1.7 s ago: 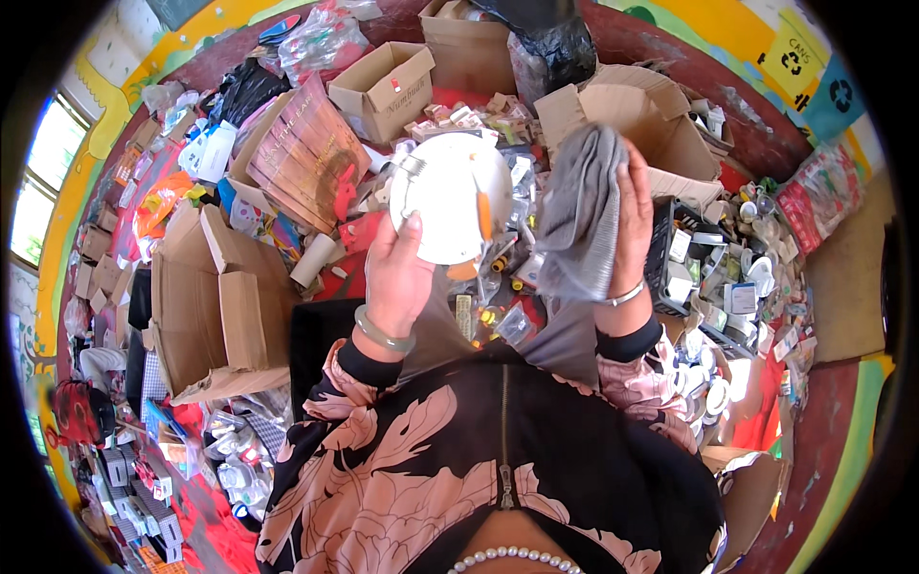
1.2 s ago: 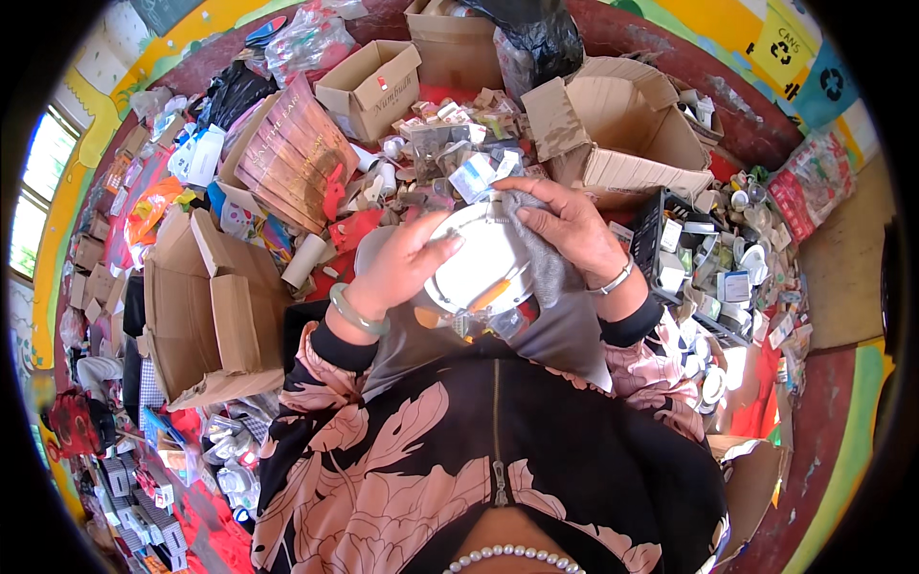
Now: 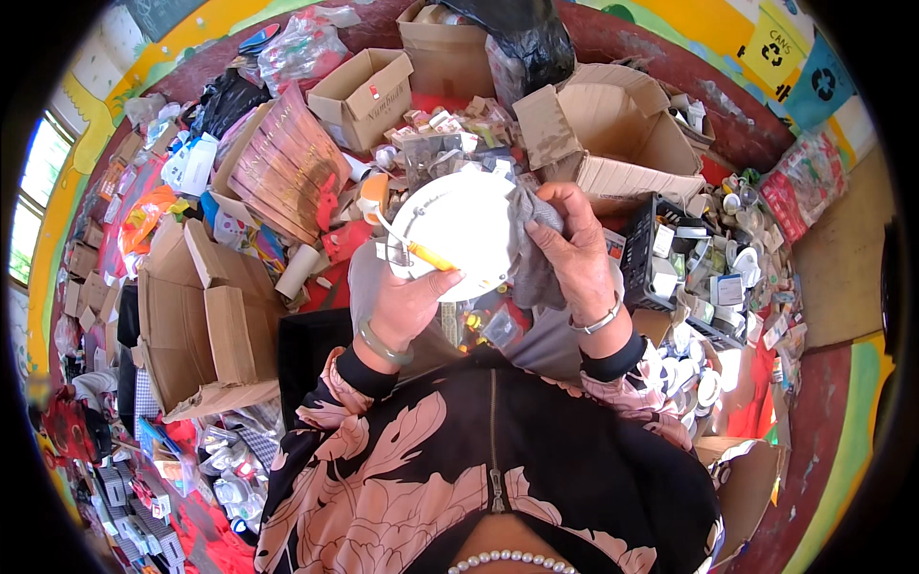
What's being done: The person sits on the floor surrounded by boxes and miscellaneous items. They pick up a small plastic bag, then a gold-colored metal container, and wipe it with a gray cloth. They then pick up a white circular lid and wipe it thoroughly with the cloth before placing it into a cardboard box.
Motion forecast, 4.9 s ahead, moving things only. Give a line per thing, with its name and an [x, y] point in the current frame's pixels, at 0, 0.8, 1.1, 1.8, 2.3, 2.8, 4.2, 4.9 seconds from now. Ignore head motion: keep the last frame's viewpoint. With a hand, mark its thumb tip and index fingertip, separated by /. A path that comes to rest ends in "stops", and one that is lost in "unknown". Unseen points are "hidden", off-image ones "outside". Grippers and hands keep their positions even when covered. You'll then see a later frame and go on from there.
white round lid-like light with orange connector: [457, 235] [480, 277] [473, 262] [469, 258] [468, 251] [454, 249] [469, 266] [473, 280]
gray cloth: [534, 248] [506, 215] [532, 242] [506, 266] [512, 273] [559, 251] [496, 266] [589, 224]
left hand: [455, 273]/[440, 221] [478, 296]/[481, 270] [467, 289]/[468, 265] [476, 291]/[477, 276] [473, 288]/[472, 278] [448, 272]/[442, 239] [485, 294]/[484, 277] [458, 289]/[462, 254]
right hand: [530, 225]/[538, 201] [533, 247]/[513, 231] [553, 246]/[536, 225] [526, 244]/[519, 221] [524, 238]/[518, 215] [570, 206]/[568, 194] [528, 249]/[514, 218] [618, 188]/[607, 160]

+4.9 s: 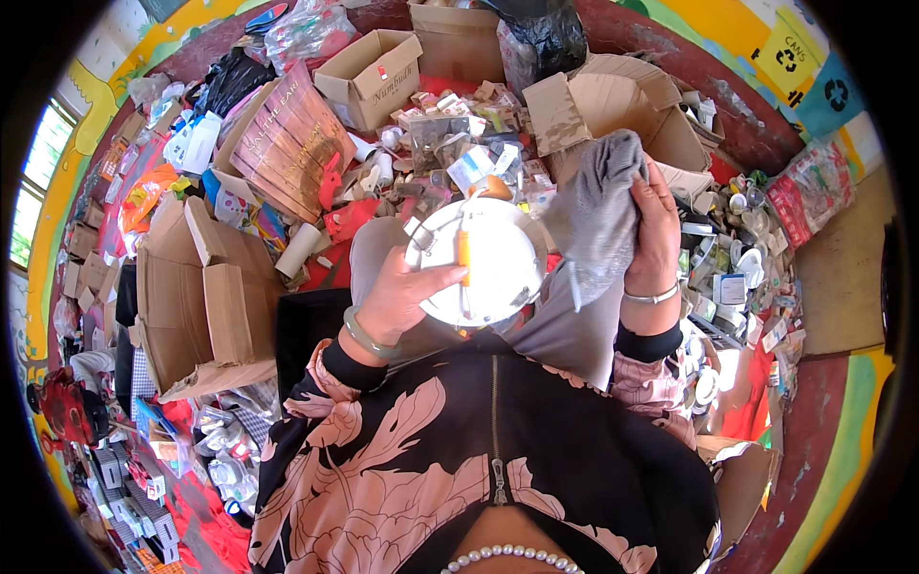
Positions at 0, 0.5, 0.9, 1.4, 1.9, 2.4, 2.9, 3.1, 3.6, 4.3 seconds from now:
white round lid-like light with orange connector: [477, 263] [481, 283] [479, 289] [469, 285] [469, 295] [450, 254] [472, 242] [457, 254] [457, 253] [481, 246]
gray cloth: [597, 211] [525, 233] [546, 264] [545, 276] [554, 286] [576, 240] [546, 225] [482, 231] [478, 245] [575, 238]
left hand: [461, 271]/[466, 235] [454, 284]/[472, 236] [456, 285]/[474, 245] [447, 287]/[465, 247] [454, 294]/[473, 252] [447, 261]/[451, 239] [466, 269]/[461, 259] stops
right hand: [629, 177]/[618, 147] [555, 229]/[505, 192] [521, 224]/[496, 201] [517, 249]/[497, 206] [524, 230]/[509, 218] [578, 241]/[566, 215] [561, 237]/[551, 201] [497, 257]/[485, 212] [498, 253]/[482, 225] [584, 206]/[579, 184]

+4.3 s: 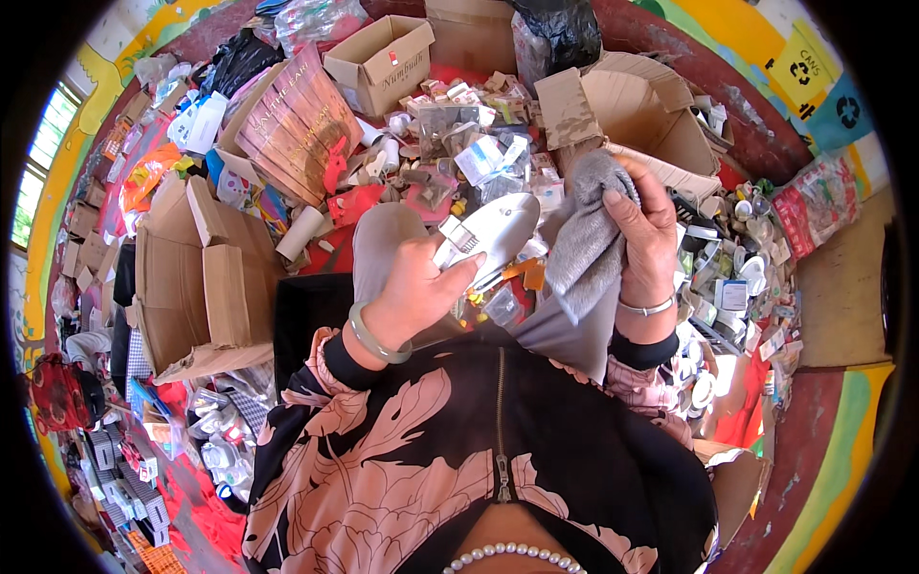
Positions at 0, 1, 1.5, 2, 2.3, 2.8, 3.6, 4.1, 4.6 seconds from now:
white round lid-like light with orange connector: [491, 237] hidden hidden [466, 234] [460, 212] [442, 186] [429, 171] [434, 192] [442, 195]
gray cloth: [589, 234] [467, 236] [469, 224] [502, 225] [483, 235] [442, 215] [453, 226] [502, 232] [549, 202]
left hand: [481, 261]/[475, 251] [484, 264]/[482, 253] [477, 256]/[473, 243] [424, 193]/[464, 188] [413, 199]/[443, 194] [393, 194]/[425, 182] [390, 176]/[404, 156] [396, 203]/[400, 176] [406, 208]/[412, 176]
right hand: [599, 202]/[595, 179] [498, 263]/[477, 247] [497, 251]/[478, 228] [509, 222]/[507, 173] [460, 281]/[440, 243] [437, 260]/[415, 224] [452, 267]/[427, 228] [503, 264]/[483, 238] [556, 224]/[541, 197]

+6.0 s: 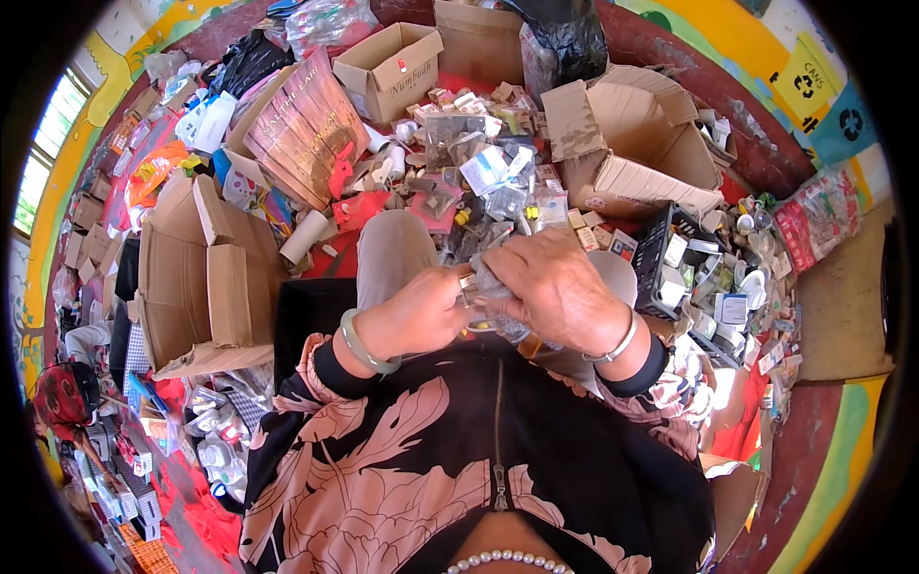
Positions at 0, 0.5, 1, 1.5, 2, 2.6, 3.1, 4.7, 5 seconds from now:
white round lid-like light with orange connector: [485, 294] [496, 253] [454, 217] [482, 229] [455, 209] [463, 220] [442, 207] [444, 206] [466, 216]
gray cloth: [492, 286] [551, 294] [477, 266] [523, 183] [491, 223] [499, 216] [478, 235] [530, 187] [439, 270]
left hand: [483, 305]/[483, 290] [464, 255]/[454, 203] [387, 216]/[446, 186] [399, 203]/[475, 180] [379, 194]/[446, 167] [385, 205]/[454, 174] [353, 201]/[425, 168] [349, 197]/[422, 156] [363, 217]/[444, 195]
right hand: [494, 303]/[499, 264] [542, 292]/[549, 249] [490, 300]/[472, 269] [511, 198]/[530, 155] [487, 259]/[490, 196] [485, 247]/[500, 181] [479, 269]/[475, 210] [540, 204]/[551, 149] [455, 312]/[409, 282]

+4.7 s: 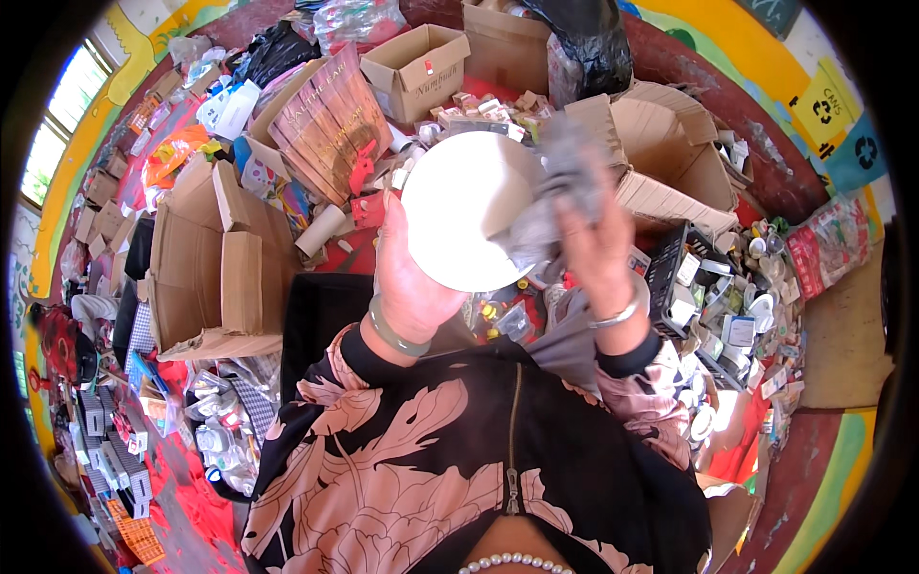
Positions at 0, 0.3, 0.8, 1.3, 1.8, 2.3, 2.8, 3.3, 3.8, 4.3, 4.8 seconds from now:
white round lid-like light with orange connector: [471, 211] [491, 223] [468, 213] [465, 220] [471, 212] [502, 231] [495, 232] [457, 202] [444, 205] [475, 229] [426, 189]
gray cloth: [556, 198] [461, 274] [485, 245] [597, 194] [577, 175] [449, 216] [600, 156] [447, 265] [667, 226] [507, 182] [467, 319]
left hand: [378, 195]/[452, 160] [389, 216]/[470, 200] [378, 203]/[459, 174] [370, 208]/[444, 174] [380, 194]/[454, 161] [406, 216]/[469, 189] [426, 207]/[489, 187] [365, 202]/[442, 176] [335, 200]/[415, 156] [407, 223]/[476, 183] [330, 196]/[393, 153]
right hand: [564, 216]/[578, 163] [473, 316]/[431, 283] [504, 273]/[484, 232] [599, 186]/[601, 161] [569, 189]/[589, 140] [472, 257]/[444, 212] [607, 170]/[605, 136] [475, 302]/[436, 268] [681, 212]/[678, 183] [518, 219]/[504, 167] [509, 322]/[466, 320]

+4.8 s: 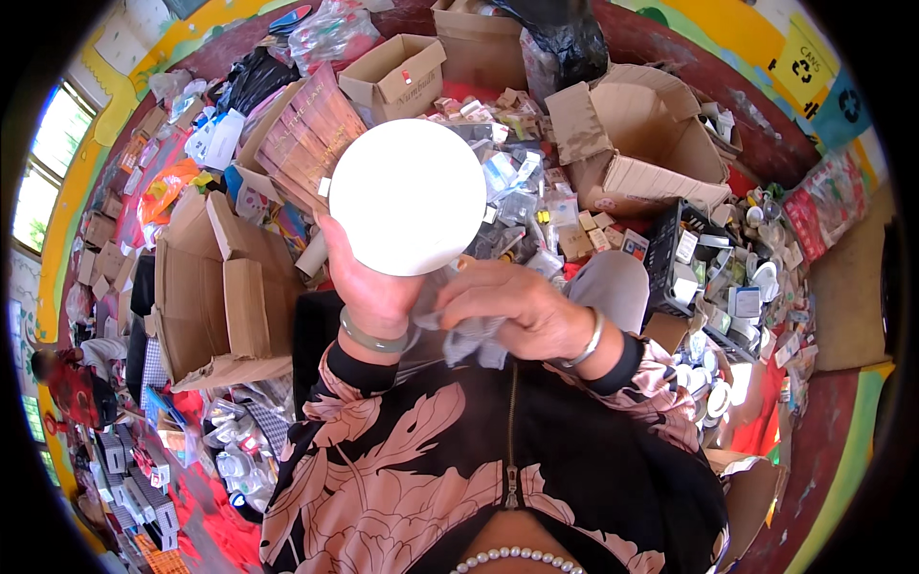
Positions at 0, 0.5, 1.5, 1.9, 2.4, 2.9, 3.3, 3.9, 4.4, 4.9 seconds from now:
white round lid-like light with orange connector: [406, 197] [423, 194] [441, 206] [446, 208] [453, 214] [388, 196] [457, 210] [429, 196] [461, 205] [502, 194]
gray cloth: [459, 319] [442, 238] [525, 267] [529, 268] [527, 269] [602, 246] [512, 147] [513, 317] [569, 288] [549, 296]
left hand: [314, 214]/[371, 165] [334, 214]/[392, 168] [360, 216]/[409, 168] [364, 216]/[414, 170] [378, 209]/[428, 176] [318, 206]/[359, 163] [356, 219]/[431, 167] [342, 193]/[406, 151] [356, 183]/[438, 154] [409, 164]/[456, 162]
right hand: [502, 317]/[457, 320] [470, 281]/[435, 261] [531, 230]/[521, 197] [530, 236]/[520, 201] [530, 237]/[524, 214] [613, 210]/[599, 190] [534, 167]/[554, 109] [542, 306]/[508, 302] [553, 237]/[542, 208] [548, 232]/[538, 228]

